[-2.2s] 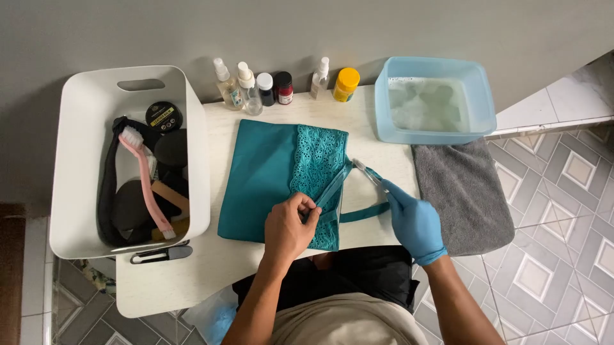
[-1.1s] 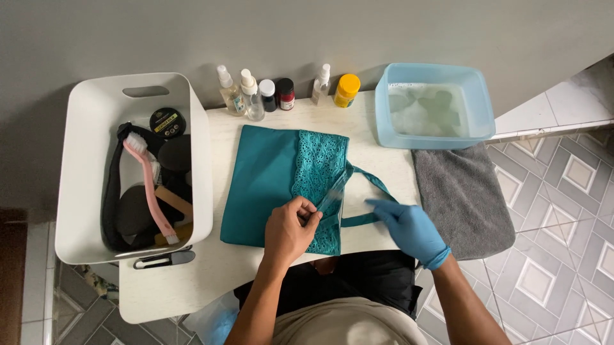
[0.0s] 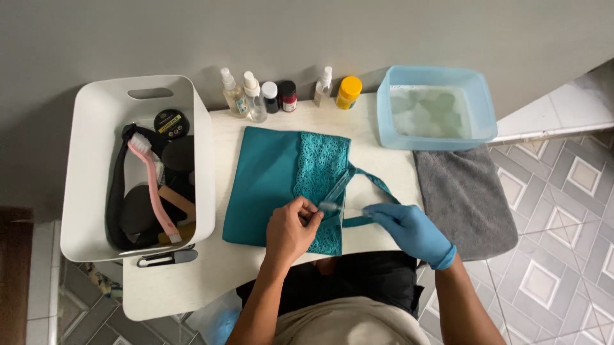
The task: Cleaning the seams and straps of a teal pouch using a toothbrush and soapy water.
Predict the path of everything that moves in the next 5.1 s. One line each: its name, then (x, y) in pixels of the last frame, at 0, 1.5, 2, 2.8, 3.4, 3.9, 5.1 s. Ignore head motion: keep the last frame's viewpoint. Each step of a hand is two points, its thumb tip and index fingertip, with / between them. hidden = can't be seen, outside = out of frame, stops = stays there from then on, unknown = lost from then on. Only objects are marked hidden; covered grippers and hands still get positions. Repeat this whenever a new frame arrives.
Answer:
clear toothbrush: (355, 211) (366, 195) (369, 188) (385, 181) (422, 106) (427, 110) (464, 146)
right hand: (371, 212)/(362, 207) (380, 200)/(373, 194) (380, 193)/(373, 189) (395, 182)/(392, 182) (433, 109)/(429, 111) (437, 111)/(436, 111) (481, 163)/(478, 155)

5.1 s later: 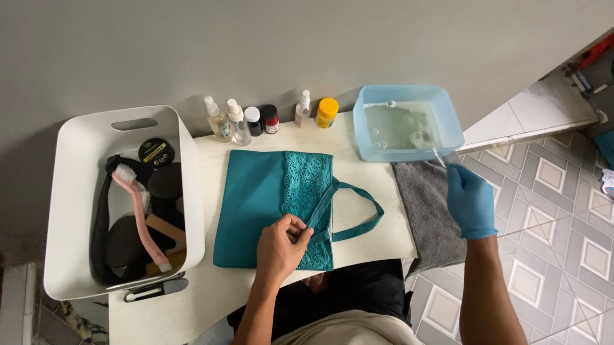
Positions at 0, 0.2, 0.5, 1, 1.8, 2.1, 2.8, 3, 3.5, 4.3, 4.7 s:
clear toothbrush: (437, 155) (386, 185) (348, 212) (362, 191) (353, 203) (343, 213) (338, 223) (356, 203) (350, 206) (348, 209) (345, 219)
right hand: (455, 169)/(451, 163) (397, 196)/(392, 190) (359, 217)/(356, 214) (378, 204)/(372, 194) (362, 212)/(356, 201) (359, 223)/(350, 214) (351, 230)/(341, 219) (368, 216)/(360, 204) (364, 217)/(357, 209) (363, 213)/(356, 210) (357, 223)/(348, 217)

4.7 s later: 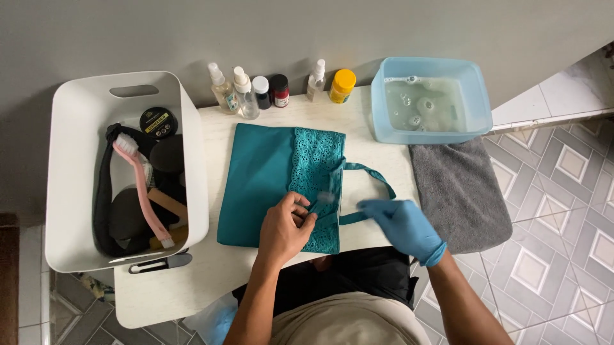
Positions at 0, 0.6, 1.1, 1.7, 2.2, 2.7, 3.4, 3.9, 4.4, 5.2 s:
clear toothbrush: (353, 203) (361, 189) (357, 194) (370, 183) (358, 196) (358, 197) (376, 183) (369, 188) (360, 197) (348, 161)
left hand: (312, 216)/(307, 207) (311, 216)/(307, 206) (312, 216)/(307, 207) (312, 215)/(307, 207) (311, 214)/(306, 207) (311, 214)/(303, 203) (311, 214)/(302, 204) (309, 213)/(302, 203) (310, 214)/(302, 204) (359, 226)/(354, 203)
right hand: (366, 208)/(357, 202) (375, 196)/(372, 194) (370, 199)/(366, 201) (383, 191)/(378, 191) (368, 201)/(365, 201) (371, 202)/(366, 201) (389, 194)/(387, 201) (384, 201)/(381, 196) (374, 200)/(369, 201) (353, 176)/(351, 166)

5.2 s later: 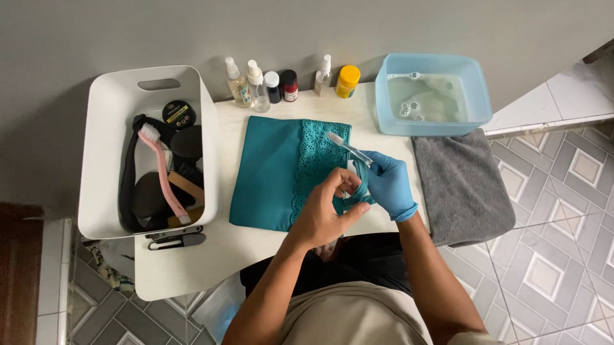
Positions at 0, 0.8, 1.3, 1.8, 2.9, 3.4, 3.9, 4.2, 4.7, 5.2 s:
teal pouch with lace and straps: (291, 175) (316, 174) (320, 202) (310, 172) (298, 169) (301, 168) (297, 170) stops
clear toothbrush: (354, 151) (394, 145) (431, 164) (399, 197) (408, 162) (393, 167) (378, 172) (387, 176) (400, 168) (430, 100)
left hand: (363, 206)/(359, 185) (318, 236)/(326, 211) (286, 130)/(311, 117) (375, 136)/(382, 119) (361, 199)/(370, 193) (375, 220)/(366, 220) (347, 191)/(349, 182) (362, 217)/(347, 172) (338, 227)/(345, 190) (371, 199)/(381, 191)
right hand: (358, 165)/(357, 156) (394, 158)/(391, 160) (430, 187)/(423, 186) (405, 208)/(404, 212) (407, 182)/(406, 190) (393, 184)/(398, 182) (378, 192)/(386, 179) (389, 200)/(394, 187) (409, 180)/(404, 173) (448, 100)/(437, 95)

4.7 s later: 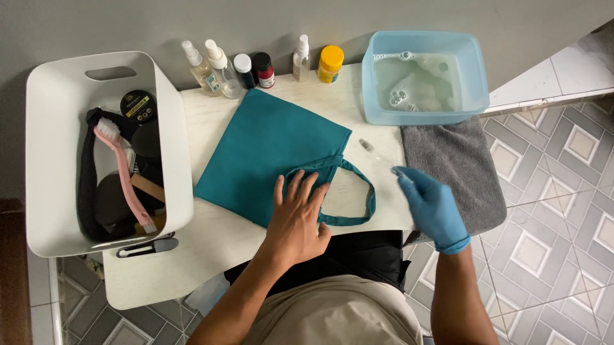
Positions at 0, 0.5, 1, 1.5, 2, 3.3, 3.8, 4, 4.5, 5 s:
clear toothbrush: (387, 162) (422, 84) (423, 83) (369, 194) (367, 200) (357, 218) (359, 219) (357, 227) (357, 232) (360, 219)
left hand: (319, 229)/(327, 187) (356, 196)/(366, 187) (367, 227)/(369, 210) (348, 234)/(347, 221) (330, 239)/(326, 247) (330, 248)/(324, 253) stops
right hand: (396, 176)/(391, 167) (441, 84)/(429, 78) (436, 88)/(428, 86) (380, 197)/(371, 191) (379, 206)/(371, 201) (367, 223)/(358, 218) (370, 224)/(362, 218) (366, 230)/(355, 223) (368, 234)/(357, 226) (371, 225)/(363, 218)

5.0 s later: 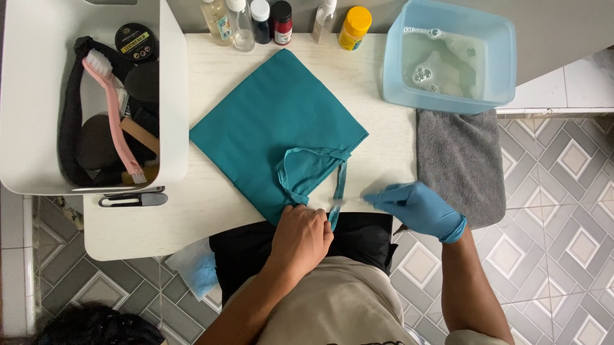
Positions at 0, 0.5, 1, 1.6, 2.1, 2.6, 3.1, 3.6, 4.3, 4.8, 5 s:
teal pouch with lace and straps: (278, 136) (280, 135) (281, 138) (282, 135) (280, 131) (281, 150) (299, 167) (300, 178) (296, 172) (313, 180) (312, 180)
clear toothbrush: (361, 199) (365, 190) (367, 187) (367, 185) (390, 164) (405, 147) (405, 119) (380, 92) (347, 47) (338, 65) (336, 66)
left hand: (326, 225)/(319, 229) (327, 225)/(319, 229) (326, 225)/(321, 228) (327, 224)/(320, 226) (322, 142)/(325, 128) (355, 127)/(342, 109) (282, 86)/(269, 94) (310, 92)/(303, 82) (287, 82)/(274, 92) (282, 108)/(278, 113) (283, 105)/(274, 107)
right hand: (371, 207)/(363, 199) (376, 197)/(370, 190) (377, 195)/(369, 187) (376, 189)/(368, 184) (398, 174)/(392, 162) (411, 169)/(404, 154) (402, 144)/(409, 130) (371, 116)/(382, 104) (352, 74)/(352, 69) (349, 86)/(348, 74) (350, 82)/(350, 76)

